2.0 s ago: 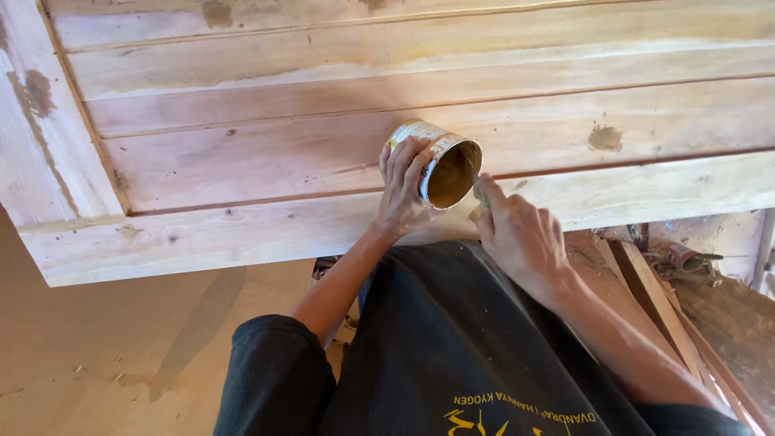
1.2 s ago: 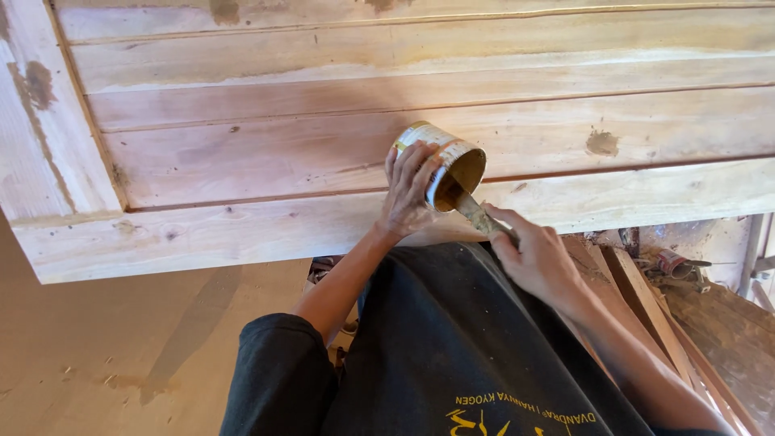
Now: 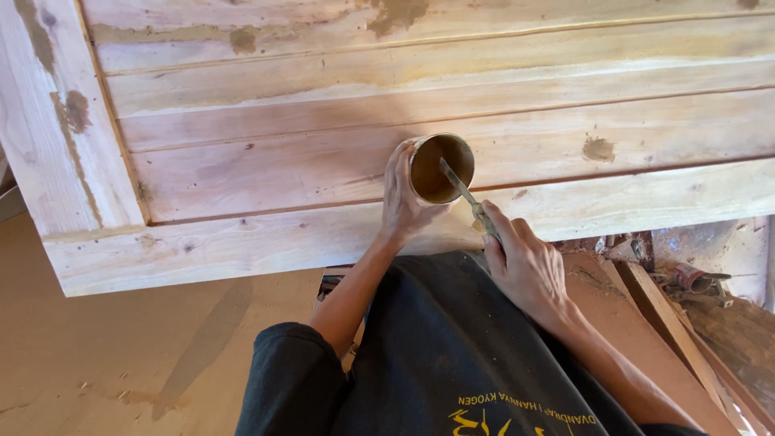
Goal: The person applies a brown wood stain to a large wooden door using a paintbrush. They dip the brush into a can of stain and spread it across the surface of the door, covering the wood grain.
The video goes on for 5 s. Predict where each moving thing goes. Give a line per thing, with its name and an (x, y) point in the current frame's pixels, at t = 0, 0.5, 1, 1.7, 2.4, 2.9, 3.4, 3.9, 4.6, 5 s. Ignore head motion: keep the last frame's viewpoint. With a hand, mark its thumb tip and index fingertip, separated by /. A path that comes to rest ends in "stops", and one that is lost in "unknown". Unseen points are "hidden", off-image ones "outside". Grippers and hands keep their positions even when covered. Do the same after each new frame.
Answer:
open tin can of brown wood filler: (437, 168) (420, 168) (427, 172) (429, 172) (403, 153) stops
putty knife with dark handle: (472, 202) (461, 185) (475, 207) (522, 223) (519, 151) (482, 134) (489, 149) (531, 130) (497, 148) (490, 147)
round gold metal lid: hidden hidden hidden hidden outside outside outside outside (432, 185) (439, 194)
left hand: (453, 198)/(413, 147) (445, 198)/(398, 138) (440, 201)/(403, 143) (438, 197)/(398, 146) (399, 44)/(376, 6) outside outside (458, 122)/(418, 16) (454, 223)/(424, 160) (460, 228)/(434, 162)
right hand: (492, 234)/(485, 202) (476, 216)/(475, 188) (499, 238)/(493, 215) (552, 253)/(542, 233) (530, 186)/(521, 163) (491, 166)/(486, 143) (499, 179)/(491, 157) (536, 166)/(533, 142) (511, 186)/(505, 156) (504, 179)/(502, 152)

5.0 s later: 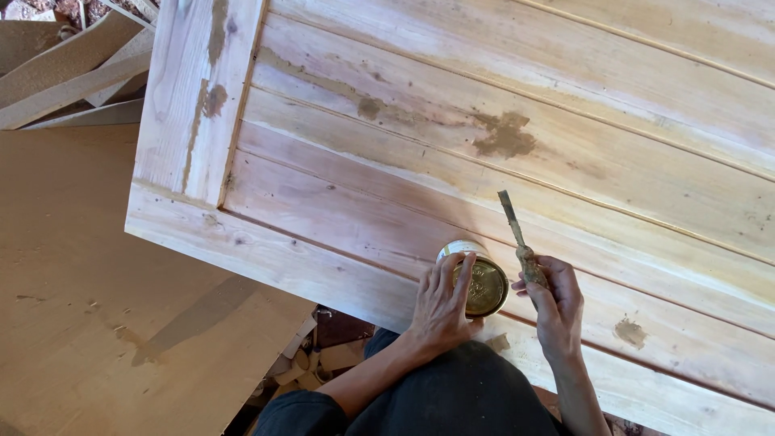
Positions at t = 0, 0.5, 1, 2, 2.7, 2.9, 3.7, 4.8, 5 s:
putty knife with dark handle: (526, 254) (564, 247) (483, 232) (482, 236) (524, 244) (520, 219) (420, 111) (440, 115) (448, 112)
round gold metal lid: (480, 287) (420, 231) (366, 209) (361, 209) (361, 206) (365, 207) stops
left hand: (480, 317)/(473, 253) (462, 258)/(411, 196) (403, 228)/(361, 190) (405, 228)/(366, 195) (410, 226)/(371, 194) (415, 229)/(376, 197) (416, 235)/(377, 200) stops
right hand: (532, 286)/(534, 261) (570, 286)/(584, 254) (490, 257)/(485, 234) (492, 260)/(491, 242) (556, 260)/(544, 246) (542, 238)/(536, 215) (414, 153)/(425, 107) (426, 155)/(438, 116) (431, 152)/(444, 111)

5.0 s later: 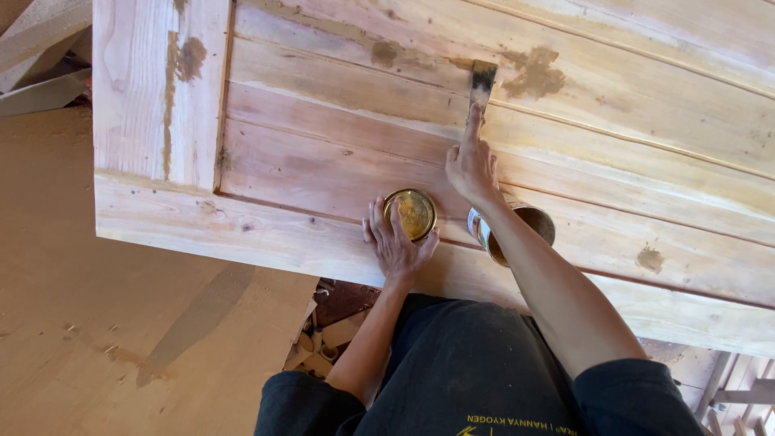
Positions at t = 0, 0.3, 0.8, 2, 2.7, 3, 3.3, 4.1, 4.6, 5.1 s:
putty knife with dark handle: (477, 105) (488, 111) (488, 105) (453, 108) (465, 102) (456, 120) (482, 104) (464, 94) (445, 124) (444, 111)
round gold metal lid: (409, 214) (409, 217) (409, 215) (410, 217) (407, 211) (407, 210) (406, 208) (404, 203) stops
right hand: (454, 148)/(471, 104) (461, 150)/(480, 105) (470, 141)/(483, 96) (434, 154)/(441, 114) (442, 144)/(452, 107) (437, 162)/(444, 128) (490, 109)/(484, 101) (457, 117)/(465, 86) (436, 144)/(444, 120) (431, 127)/(438, 103)

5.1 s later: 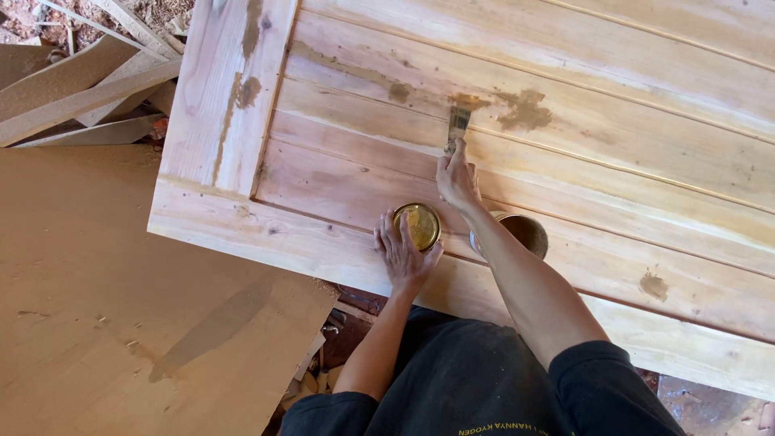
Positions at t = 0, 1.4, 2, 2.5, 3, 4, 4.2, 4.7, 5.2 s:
open tin can of brown wood filler: (516, 239) (516, 239) (516, 239) (516, 239) (516, 239) (432, 199) (402, 181) (388, 176) (388, 176)
putty knife with dark handle: (454, 145) (579, 159) (631, 250) (587, 225) (538, 211) (502, 207) (468, 184) (435, 192) (404, 184)
round gold metal lid: (415, 228) (425, 219) (547, 230) (526, 221) (453, 207) (140, 138) (147, 149) (142, 166) (163, 173)
left hand: (438, 246)/(404, 213) (455, 237)/(412, 203) (547, 263)/(555, 205) (530, 258)/(529, 192) (473, 234)/(439, 179) (176, 128)/(108, 144) (180, 138)/(115, 152) (169, 157)/(116, 169) (182, 163)/(140, 179)
right hand: (442, 158)/(449, 140) (572, 168)/(580, 145) (623, 258)/(640, 246) (580, 236)/(597, 219) (534, 220)/(529, 222) (478, 233)/(486, 215) (446, 214)/(453, 194) (426, 218)/(444, 190) (408, 196)/(410, 183)

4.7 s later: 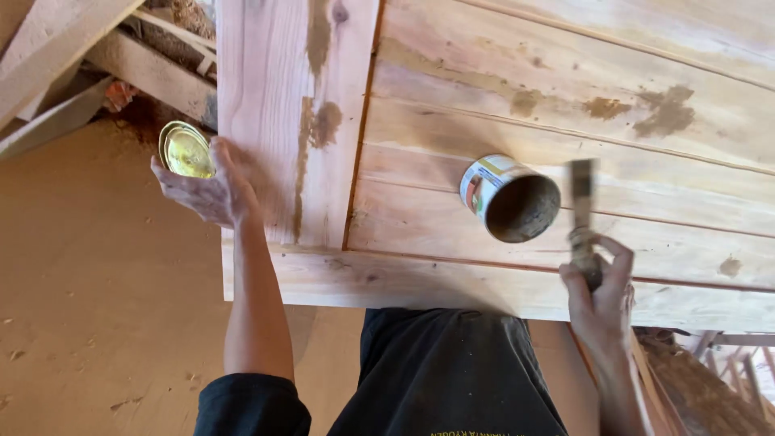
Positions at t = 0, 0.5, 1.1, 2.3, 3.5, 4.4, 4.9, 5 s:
putty knife with dark handle: (582, 235) (537, 212) (535, 213) (531, 211) (532, 220) (561, 246) (568, 258) (567, 258)
round gold metal lid: (188, 151) (205, 146) (202, 144) (200, 139) (208, 129) (226, 129) stops
left hand: (218, 138)/(156, 157) (227, 131)/(179, 154) (222, 130)/(176, 153) (220, 125)/(171, 148) (230, 117)/(180, 138) (249, 115)/(196, 138) (250, 111)/(198, 133) (253, 111)/(201, 133)
right hand: (567, 268)/(596, 236) (543, 233)/(543, 210) (544, 234)/(546, 221) (529, 228)/(536, 215) (537, 241)/(541, 226) (576, 263)/(567, 258) (597, 276)/(576, 265) (596, 276)/(575, 264)

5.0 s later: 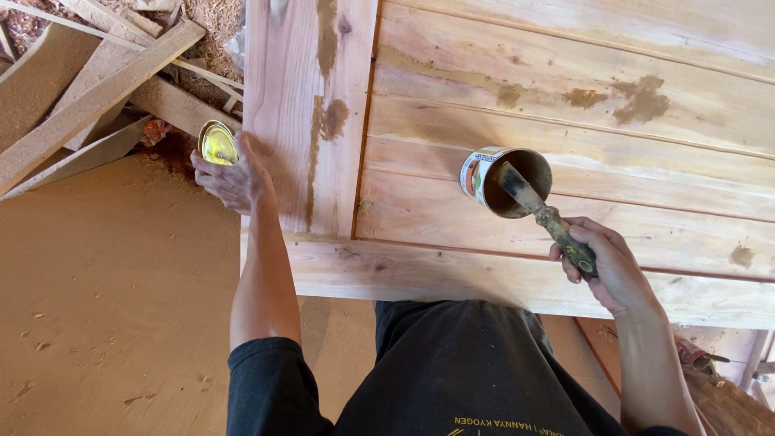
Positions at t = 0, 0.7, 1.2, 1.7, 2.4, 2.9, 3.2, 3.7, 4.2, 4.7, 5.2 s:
open tin can of brown wood filler: (505, 182) (505, 182) (505, 182) (505, 182) (505, 182) (505, 182) (521, 159) (555, 157) stops
putty knife with dark handle: (547, 218) (476, 213) (399, 187) (403, 185) (396, 187) (423, 170) (450, 146) (476, 186) (457, 189) (451, 187) (445, 185)
round gold metal lid: (218, 144) (223, 142) (220, 144) (212, 144) (211, 151) (203, 152) stops
left hand: (241, 128)/(193, 154) (247, 131)/(200, 151) (244, 131)/(197, 153) (236, 130)/(187, 155) (231, 136)/(184, 161) (225, 138)/(177, 163) stops
right hand: (576, 229)/(556, 223) (479, 239)/(485, 200) (387, 209)/(398, 173) (390, 202)/(401, 162) (386, 204)/(393, 164) (406, 192)/(419, 147) (428, 166)/(454, 125) (460, 204)/(474, 166) (448, 208)/(452, 168) (442, 206)/(447, 168) (433, 204)/(441, 162)

